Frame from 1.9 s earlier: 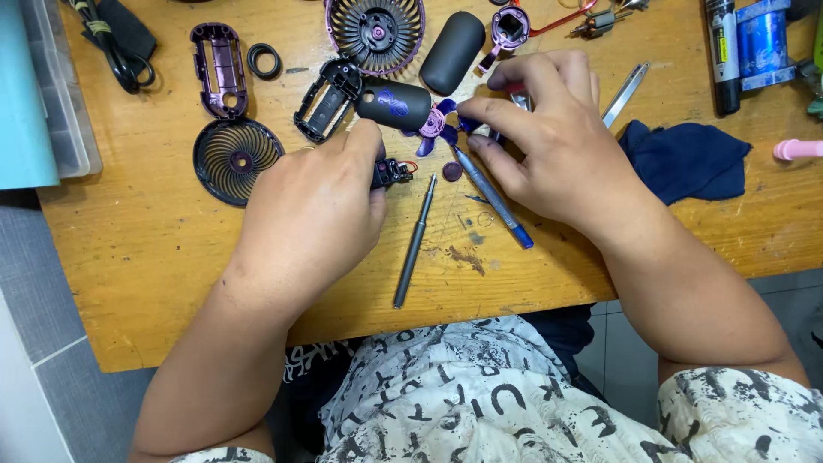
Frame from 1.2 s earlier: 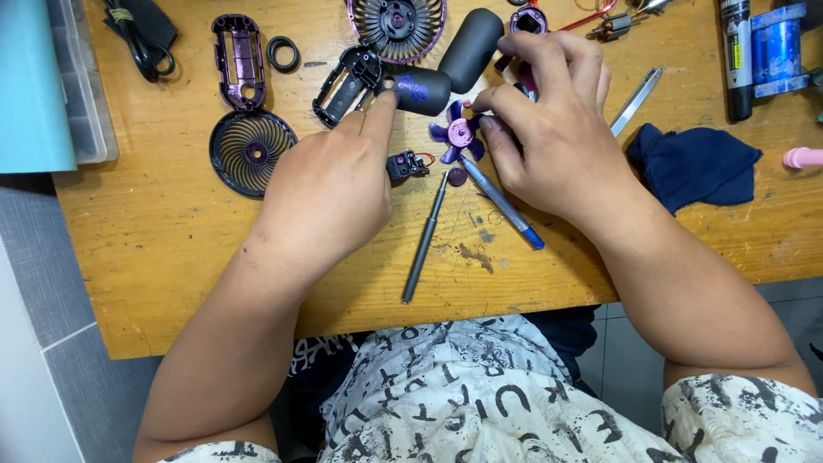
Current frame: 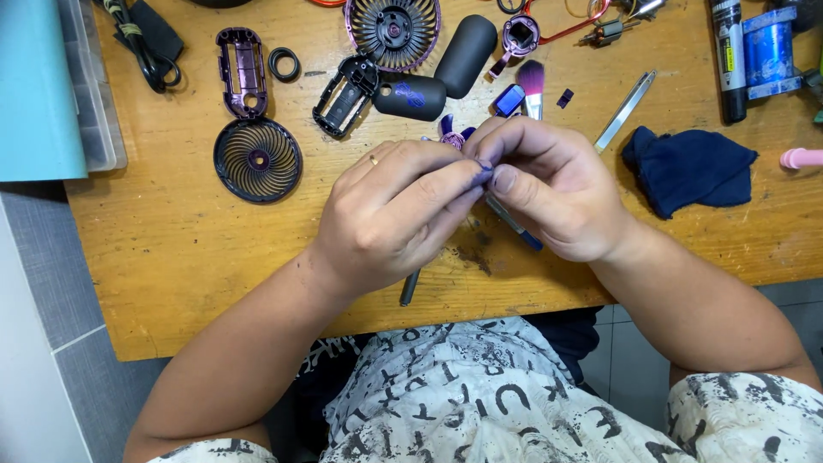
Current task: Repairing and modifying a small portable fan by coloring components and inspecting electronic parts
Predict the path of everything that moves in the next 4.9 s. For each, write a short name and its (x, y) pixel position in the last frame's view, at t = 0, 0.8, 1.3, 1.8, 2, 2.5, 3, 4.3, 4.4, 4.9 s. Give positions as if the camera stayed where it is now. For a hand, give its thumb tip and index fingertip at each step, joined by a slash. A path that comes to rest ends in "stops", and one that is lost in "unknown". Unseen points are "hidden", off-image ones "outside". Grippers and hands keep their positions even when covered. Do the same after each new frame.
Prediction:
silver and blue marker pen: (514, 224) (493, 206) (598, 179) (604, 161) (571, 180) (579, 158) (669, 152) (653, 205) stops
tiny orange plastic button: (479, 162) (453, 176) (473, 190) (484, 194) (480, 192) (486, 188) (478, 180) (482, 214) stops
left hand: (475, 182)/(480, 164) (459, 183)/(447, 165) (472, 198)/(468, 185) (483, 200)/(473, 182) (482, 197)/(469, 180) (480, 190)/(473, 179) (478, 185)/(476, 169) (474, 223)/(484, 212) stops
right hand: (496, 175)/(483, 168) (492, 224)/(494, 186) (562, 181)/(600, 139) (539, 180)/(569, 160) (511, 205)/(542, 188) (511, 201)/(540, 160) (617, 178)/(586, 144) (564, 228)/(549, 201) stops

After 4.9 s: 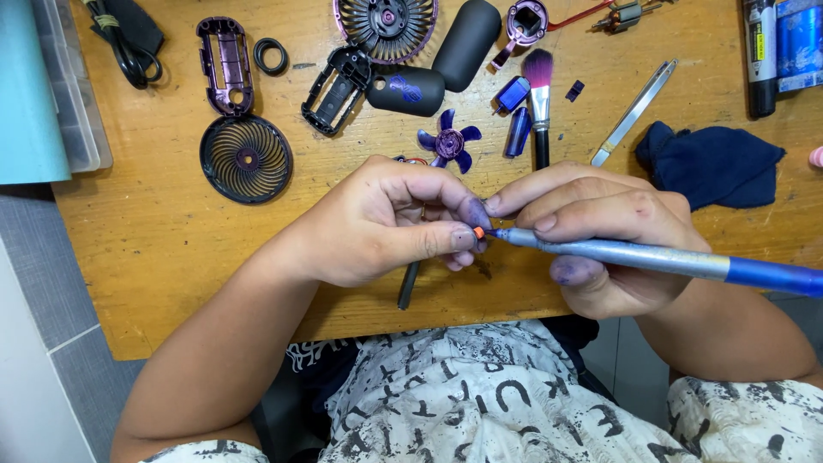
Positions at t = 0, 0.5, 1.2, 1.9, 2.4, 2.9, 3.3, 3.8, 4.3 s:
right hand: (564, 264)/(545, 231) (571, 262)/(552, 227) (559, 262)/(545, 229) (557, 260)/(546, 231) (553, 265)/(542, 234) (547, 264)/(543, 233) stops

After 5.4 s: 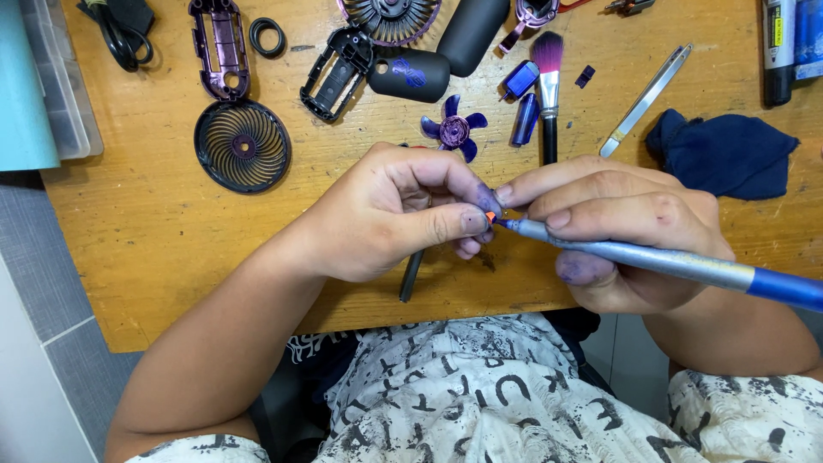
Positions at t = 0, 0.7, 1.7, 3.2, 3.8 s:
right hand: (566, 257)/(558, 228) (564, 263)/(556, 229) (560, 262)/(549, 228) (563, 260)/(554, 225) (596, 247)/(582, 216)

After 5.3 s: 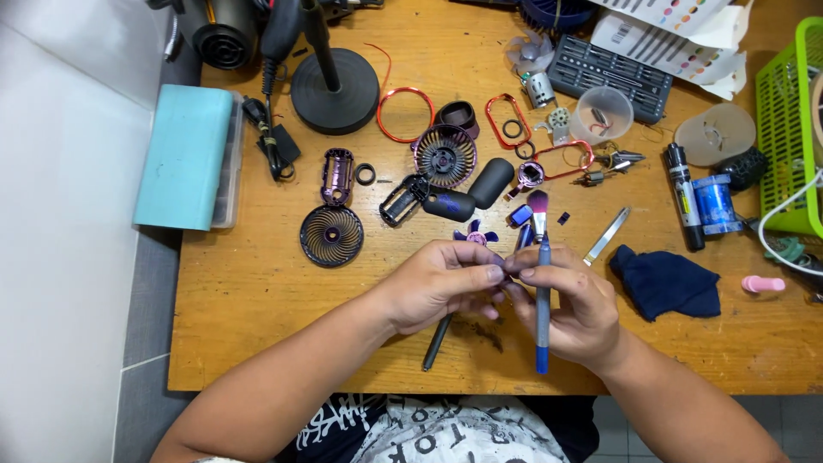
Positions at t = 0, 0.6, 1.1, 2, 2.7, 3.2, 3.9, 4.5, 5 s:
silver and blue marker pen: (543, 305) (553, 306) (598, 294) (595, 293) (596, 299) (601, 301) stops
tiny orange plastic button: hidden hidden (493, 267) (501, 269) (501, 270) (500, 274) (502, 285) stops
left hand: (497, 274)/(505, 273) (494, 276)/(504, 278) (484, 267)/(499, 270) (490, 268)/(505, 273) (492, 270)/(499, 269) (490, 274)/(498, 276) (493, 283)/(501, 282) stops
right hand: (507, 286)/(519, 276) (513, 286)/(525, 276) (577, 295)/(557, 265) (535, 283)/(537, 272) (541, 292)/(538, 277) (543, 294)/(541, 278) (548, 302)/(545, 285) stops

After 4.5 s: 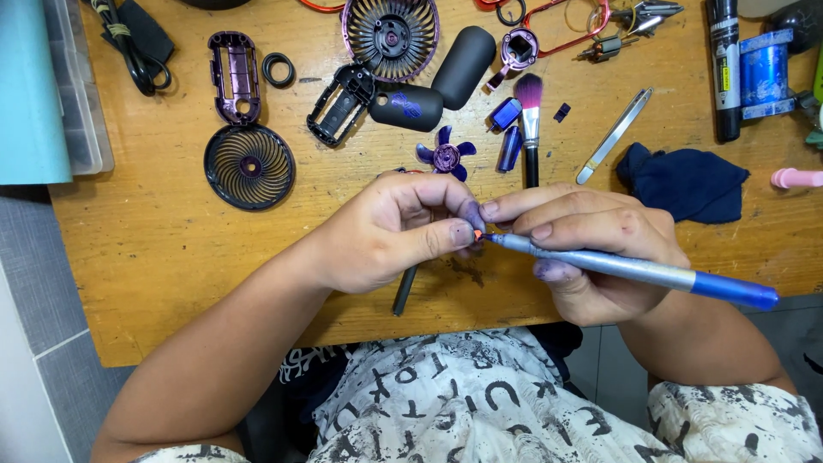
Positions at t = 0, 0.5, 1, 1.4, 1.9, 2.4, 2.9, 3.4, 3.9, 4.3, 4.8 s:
silver and blue marker pen: (630, 269) (626, 271) (624, 272) (621, 269) (597, 246) (559, 241) (562, 235) (556, 244) (558, 244) (558, 244) (670, 246)
tiny orange plastic button: (478, 234) (475, 239) (474, 241) (474, 238) (476, 223) (475, 202) (476, 211) (479, 220) stops
left hand: (468, 235)/(477, 230) (466, 238)/(472, 235) (466, 238)/(472, 237) (466, 236)/(472, 233) (464, 224)/(470, 222) (465, 209)/(470, 202) (464, 214)/(474, 210) (467, 224)/(478, 220) (471, 226)/(480, 215) (474, 228)/(481, 214) (472, 231)/(472, 219)
right hand: (546, 267)/(542, 239) (541, 269)/(536, 243) (538, 269)/(535, 245) (533, 269)/(528, 245) (549, 233)/(545, 220) (499, 224)/(517, 209) (495, 223)/(518, 201) (484, 228)/(510, 214) (489, 221)/(515, 213) (489, 222)/(518, 219) (586, 229)/(575, 195)

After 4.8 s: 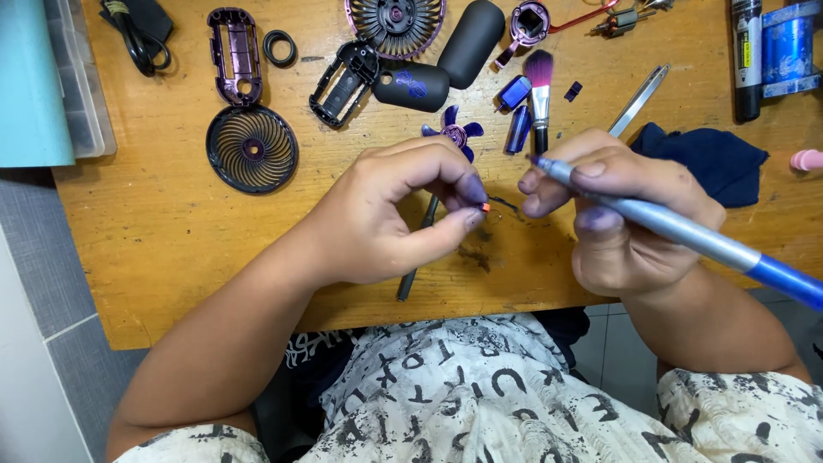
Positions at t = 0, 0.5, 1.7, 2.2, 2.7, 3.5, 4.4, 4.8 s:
silver and blue marker pen: (682, 229) (656, 224) (644, 229) (654, 232) (666, 229) (635, 242) (641, 247) (645, 248)
tiny orange plastic button: (486, 207) (487, 211) (485, 216) (487, 218) (487, 205) (482, 190) (480, 201) (483, 204)
left hand: (476, 215)/(477, 202) (478, 215)/(472, 205) (479, 217)/(475, 208) (478, 224)/(478, 211) (475, 212)/(481, 202) (467, 196)/(476, 184) (465, 206)/(479, 195) (467, 205)/(479, 200)
right hand: (594, 212)/(584, 177) (559, 234)/(539, 205) (537, 236)/(526, 215) (557, 239)/(539, 211) (565, 236)/(545, 206) (542, 232)/(526, 201) (543, 237)/(528, 207) (544, 242)/(533, 209)

